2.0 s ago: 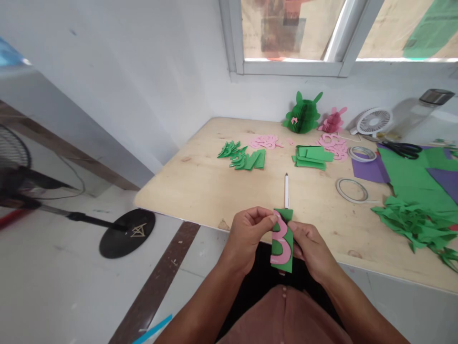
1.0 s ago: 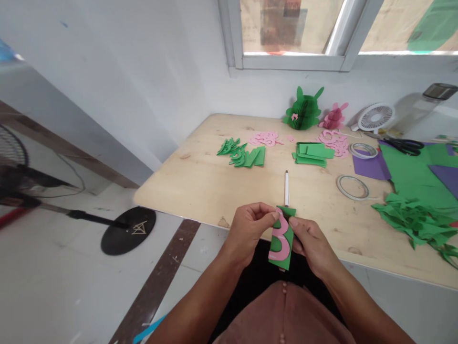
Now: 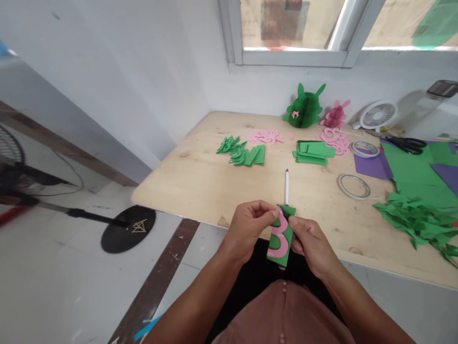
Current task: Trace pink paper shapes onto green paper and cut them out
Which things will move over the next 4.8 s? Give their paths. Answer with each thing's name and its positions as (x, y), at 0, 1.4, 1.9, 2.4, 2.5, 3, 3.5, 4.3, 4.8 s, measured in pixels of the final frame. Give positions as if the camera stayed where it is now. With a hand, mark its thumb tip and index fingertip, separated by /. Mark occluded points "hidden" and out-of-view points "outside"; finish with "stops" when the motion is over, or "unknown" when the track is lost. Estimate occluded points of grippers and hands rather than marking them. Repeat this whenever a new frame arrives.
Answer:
green paper with pink 3-shaped template: (280, 236) (276, 235) (273, 239) (273, 241) stops
right hand: (288, 217)/(293, 242) (289, 219)/(298, 243) (289, 219)/(297, 242) (289, 218)/(294, 242) (289, 218)/(293, 242) (291, 220)/(281, 213) (291, 220)/(280, 215) (291, 220)/(294, 239) (291, 220)/(296, 241)

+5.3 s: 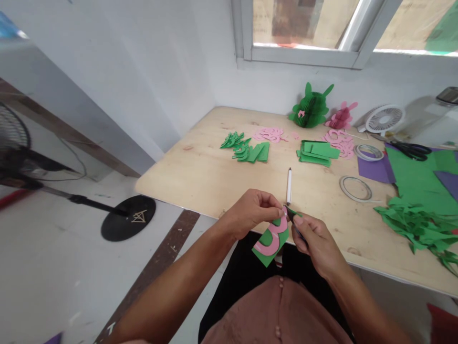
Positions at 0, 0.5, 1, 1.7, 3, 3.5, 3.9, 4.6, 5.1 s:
green paper with pink 3-shaped template: (272, 239) (271, 239) (272, 239) (270, 240) (266, 233) (267, 236) (266, 241) (264, 246) (262, 243)
small blue-handled thread snips: (295, 224) (294, 223) (294, 225) (292, 223) (281, 219) (282, 219) (280, 219) (288, 211) (283, 205)
left hand: (289, 216)/(284, 217) (288, 215)/(283, 217) (286, 217)/(283, 217) (285, 216)/(281, 217) (273, 208)/(267, 213) (274, 211)/(267, 214) (277, 218)/(270, 221) (276, 221)/(270, 227) (272, 224)/(269, 228)
right hand: (293, 216)/(299, 239) (291, 216)/(297, 238) (291, 217)/(297, 240) (290, 216)/(297, 240) (282, 219)/(283, 243) (284, 219)/(292, 246) (281, 219)/(290, 245) (274, 218)/(273, 214) (268, 213)/(273, 220)

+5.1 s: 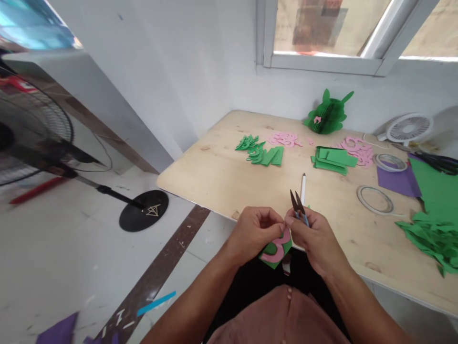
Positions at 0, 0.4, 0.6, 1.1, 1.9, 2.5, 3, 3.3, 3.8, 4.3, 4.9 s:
green paper with pink 3-shaped template: (278, 246) (280, 247) (280, 247) (279, 247) (280, 246) (279, 246) (278, 247) (272, 239) (273, 236) stops
small blue-handled thread snips: (300, 209) (301, 213) (301, 213) (303, 214) (302, 213) (301, 213) (299, 213) (296, 224) (288, 230) (287, 228) (286, 225)
left hand: (289, 228)/(285, 232) (291, 226)/(285, 229) (292, 226)/(287, 229) (291, 226)/(287, 228) (292, 225)/(287, 227) (291, 226)/(286, 228) (289, 225)/(285, 228) (280, 217)/(275, 220) (278, 215)/(273, 218) stops
right hand: (284, 216)/(288, 224) (286, 220)/(287, 225) (285, 221)/(288, 226) (286, 220)/(290, 228) (286, 220)/(290, 226) (284, 221)/(289, 227) (283, 220)/(288, 227) (295, 216)/(284, 226) (286, 222)/(292, 246) (285, 223)/(292, 248) (286, 221)/(291, 243)

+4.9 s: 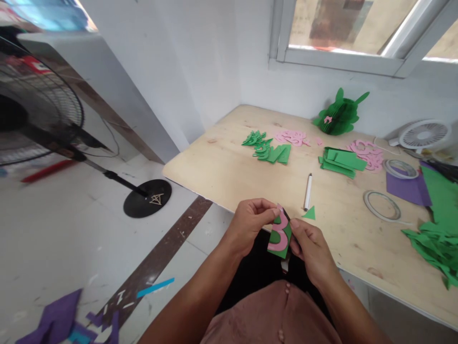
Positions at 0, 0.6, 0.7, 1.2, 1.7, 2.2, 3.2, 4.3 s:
green paper with pink 3-shaped template: (280, 233) (279, 233) (279, 232) (276, 238) (273, 239) stops
left hand: (285, 211)/(280, 214) (284, 211)/(279, 215) (285, 211)/(280, 215) (285, 217)/(279, 220) stops

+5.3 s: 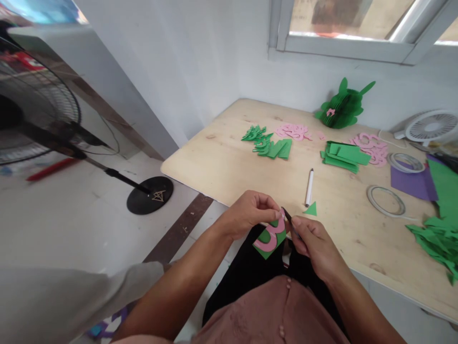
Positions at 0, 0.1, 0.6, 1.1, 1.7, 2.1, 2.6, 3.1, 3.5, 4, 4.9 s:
green paper with pink 3-shaped template: (271, 235) (271, 235) (271, 235) (271, 235) (276, 232) (278, 234) (278, 234) (280, 233) (281, 234) stops
small blue-handled thread snips: (292, 224) (292, 224) (292, 224) (292, 218) (301, 217) (302, 217) (302, 221) (311, 224) stops
right hand: (292, 217)/(299, 241) (291, 217)/(299, 241) (291, 218)/(298, 242) (293, 216)/(287, 234) (285, 220)/(285, 225) (283, 221)/(287, 228) (300, 218)/(289, 227) (294, 225)/(293, 226) (287, 223)/(287, 230) (288, 224)/(289, 234) (289, 225)/(291, 233)

